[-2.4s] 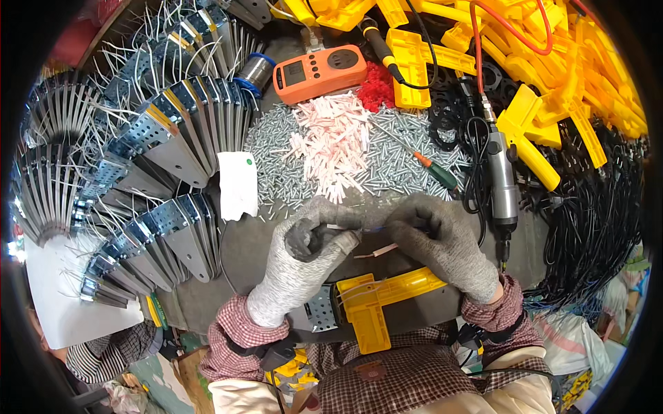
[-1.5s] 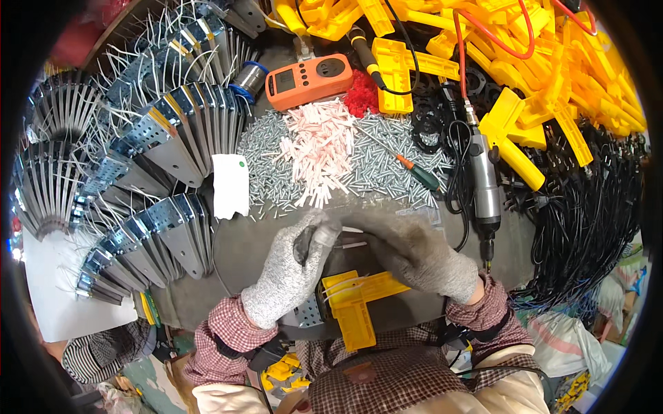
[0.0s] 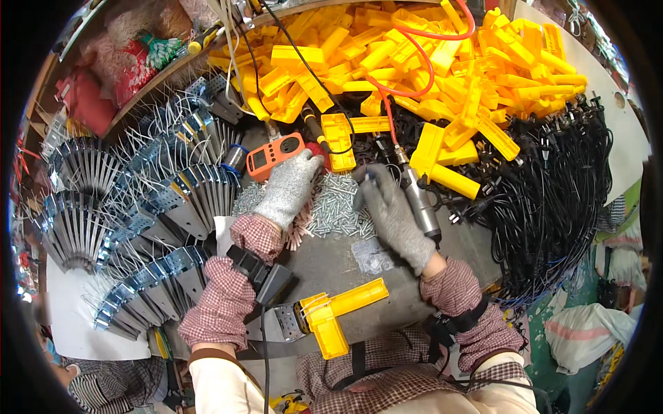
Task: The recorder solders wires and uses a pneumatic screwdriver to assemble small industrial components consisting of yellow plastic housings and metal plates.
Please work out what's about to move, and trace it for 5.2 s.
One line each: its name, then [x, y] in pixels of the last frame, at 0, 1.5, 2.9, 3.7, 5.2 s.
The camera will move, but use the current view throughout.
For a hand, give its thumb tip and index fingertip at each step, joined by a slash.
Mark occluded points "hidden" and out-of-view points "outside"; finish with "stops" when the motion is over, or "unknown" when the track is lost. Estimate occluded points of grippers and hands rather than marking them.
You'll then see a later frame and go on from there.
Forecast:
black power cord: hidden [402, 268] [339, 271] [387, 269] [387, 274]
left hand: [310, 174]/[319, 163] [325, 331]/[316, 319] [319, 292]/[310, 272] [319, 304]/[317, 300] [306, 298]/[314, 276]
right hand: [364, 183]/[359, 177] [340, 299]/[331, 289] [332, 280]/[330, 275] [330, 292]/[324, 283] [323, 295]/[317, 283]

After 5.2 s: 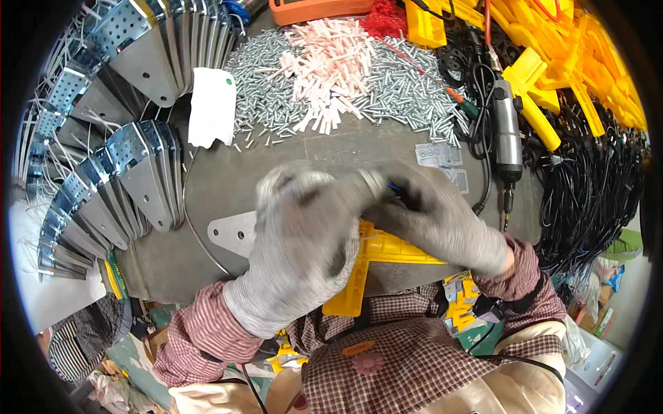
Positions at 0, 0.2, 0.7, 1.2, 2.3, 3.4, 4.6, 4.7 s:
yellow housing half with metal plate: [363, 246] [363, 246] [363, 246] [363, 246] [363, 246] [363, 246] [329, 216] [332, 216]
black power cord: [479, 207] [479, 205] [482, 206] [481, 207] [398, 185] [477, 200] [478, 206] [473, 210]
small red indicator light with leads: hidden [359, 211] [362, 207] [314, 188] [352, 195] stops
left hand: [340, 221]/[373, 186] [339, 221]/[345, 184] [335, 214]/[344, 192] [281, 218]/[285, 179] [344, 240]/[347, 223] [357, 229]/[358, 211] [344, 250]/[371, 225] [343, 247]/[365, 216]
right hand: [368, 219]/[357, 197] [372, 226]/[364, 197] [369, 222]/[361, 195] [361, 196]/[362, 192] [406, 220]/[396, 209] [384, 224]/[379, 205] [378, 244]/[363, 206] [373, 240]/[359, 206]

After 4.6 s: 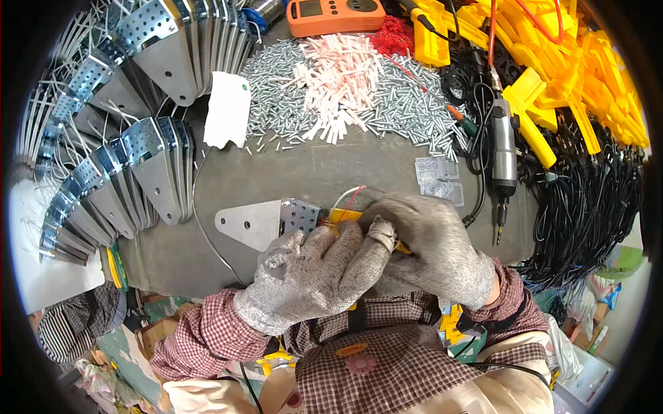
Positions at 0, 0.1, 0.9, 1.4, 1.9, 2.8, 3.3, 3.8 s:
yellow housing half with metal plate: [331, 219] [334, 219] [330, 223] [339, 242] stops
black power cord: [470, 217] [466, 221] [468, 220] [456, 231] stops
black and yellow soldering iron: [410, 8] [410, 8] [410, 8] [410, 8] [466, 50] [426, 106] [437, 100] [426, 116]
strand of solder wire: [201, 230] [201, 230] [201, 230] [194, 205] [320, 185] [241, 176] [230, 167] [241, 187]
white paper piece with green dot: [227, 110] [227, 110] [227, 110] [229, 111] [254, 126] [261, 131] stops
left hand: [343, 252]/[369, 229] [342, 249]/[364, 221] [343, 250]/[369, 223] [221, 274]/[236, 259] [301, 193]/[318, 169] [318, 186]/[340, 171] [311, 190]/[333, 169] [326, 214]/[347, 198]
right hand: [375, 248]/[363, 211] [370, 244]/[359, 212] [370, 233]/[358, 210] [410, 30]/[410, 23] [472, 15]/[460, 24] [431, 107]/[424, 65] [437, 97]/[433, 62] [427, 89]/[415, 76]

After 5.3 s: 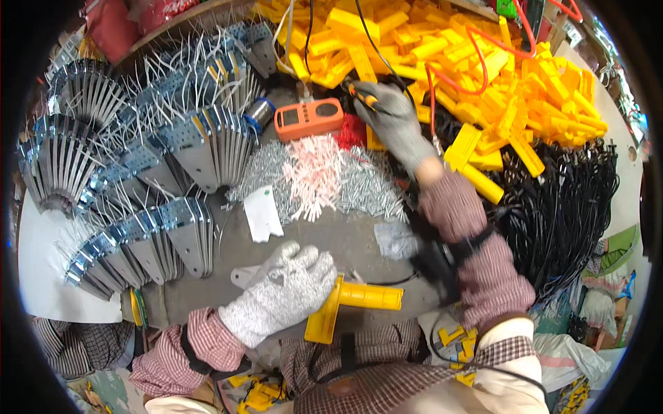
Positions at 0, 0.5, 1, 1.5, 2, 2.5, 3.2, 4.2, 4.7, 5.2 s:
yellow housing half with metal plate: [338, 292] [341, 296] [331, 291] [336, 283] [334, 287] [321, 286] [319, 269] [322, 266] [335, 314] [320, 268]
black power cord: [406, 279] [388, 276] [372, 272] [369, 285] [424, 262] [417, 271] [417, 271] [417, 271] [407, 266] [395, 259]
green and orange screwdriver: [410, 186] [410, 186] [410, 186] [410, 186] [410, 186] [401, 196] [382, 217] [389, 273] [390, 210] [388, 164]
left hand: [317, 287]/[321, 270] [365, 282]/[367, 266] [321, 289]/[322, 278] [327, 307]/[330, 290] [319, 298]/[328, 288] [318, 315]/[325, 298] [344, 307]/[330, 285] [347, 308]/[335, 284] [411, 217]/[404, 160] [323, 313]/[328, 283]
right hand: [359, 104]/[358, 88] [389, 246]/[380, 228] [373, 274]/[365, 271] [355, 254]/[357, 255] [346, 250]/[346, 244] [398, 204]/[402, 194] [366, 228]/[355, 215] [342, 272]/[358, 262] [325, 270]/[327, 247] [414, 252]/[419, 244]

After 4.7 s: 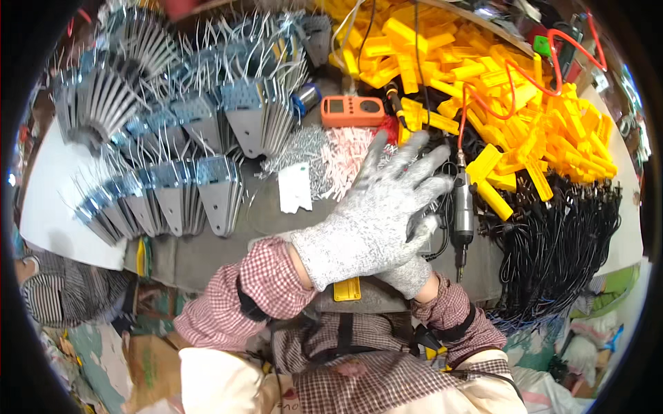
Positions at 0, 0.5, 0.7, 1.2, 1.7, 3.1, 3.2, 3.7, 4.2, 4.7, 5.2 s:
yellow housing half with metal plate: [346, 289] [335, 249] [342, 249] [330, 252] [328, 249] [333, 255] [333, 255] [301, 249] stops
black power cord: [412, 256] [403, 248] [399, 245] [390, 254] [422, 242] stops
green and orange screwdriver: [407, 202] [411, 166] stops
yellow housing cover: hidden hidden hidden hidden hidden [441, 247] [421, 251] [339, 254] stops
left hand: [430, 205]/[430, 159] [330, 292]/[340, 264] [361, 268]/[347, 210] [333, 281]/[343, 263] [334, 293]/[336, 279] [358, 314]/[351, 277] [357, 314]/[351, 278] [343, 315]/[346, 264] [302, 201]/[288, 196] [298, 183]/[299, 176] [320, 278]/[325, 267]
right hand: [344, 246]/[349, 227] [421, 248]/[426, 241] [417, 250]/[417, 239] [412, 260]/[403, 245] [362, 267]/[341, 247] [397, 238]/[399, 223] [386, 243]/[388, 224] [365, 231]/[374, 227] [322, 184]/[321, 172] [316, 169]/[318, 162] [361, 301]/[358, 293]

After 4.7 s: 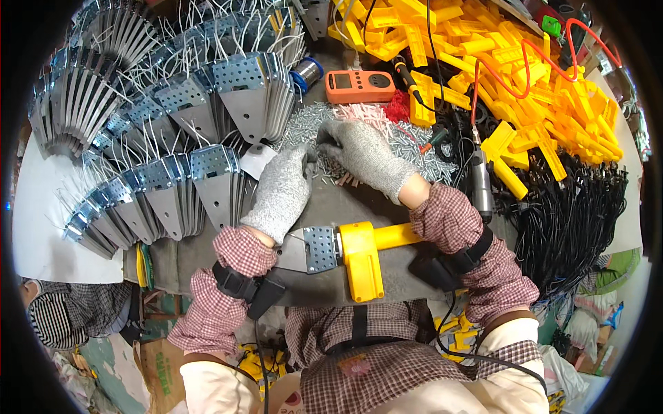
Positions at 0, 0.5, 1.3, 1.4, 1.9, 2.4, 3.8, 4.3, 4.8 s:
yellow housing cover: [365, 248] [365, 248] [365, 248] [365, 248] [365, 248] [361, 262] [360, 249] [362, 250] [369, 246]
left hand: [308, 166]/[307, 158] [344, 271]/[349, 259] [298, 170]/[298, 151] [292, 160]/[297, 140] [329, 183]/[324, 170] [406, 226]/[413, 212] [307, 190]/[309, 175] [320, 199]/[329, 184] [348, 248]/[358, 213]
right hand: [327, 148]/[328, 141] [388, 293]/[386, 285] [329, 159]/[325, 150] [316, 153]/[314, 142] [320, 141]/[316, 132] [393, 185]/[387, 173] [413, 252]/[415, 239] [413, 253]/[414, 241] [434, 242]/[440, 228]

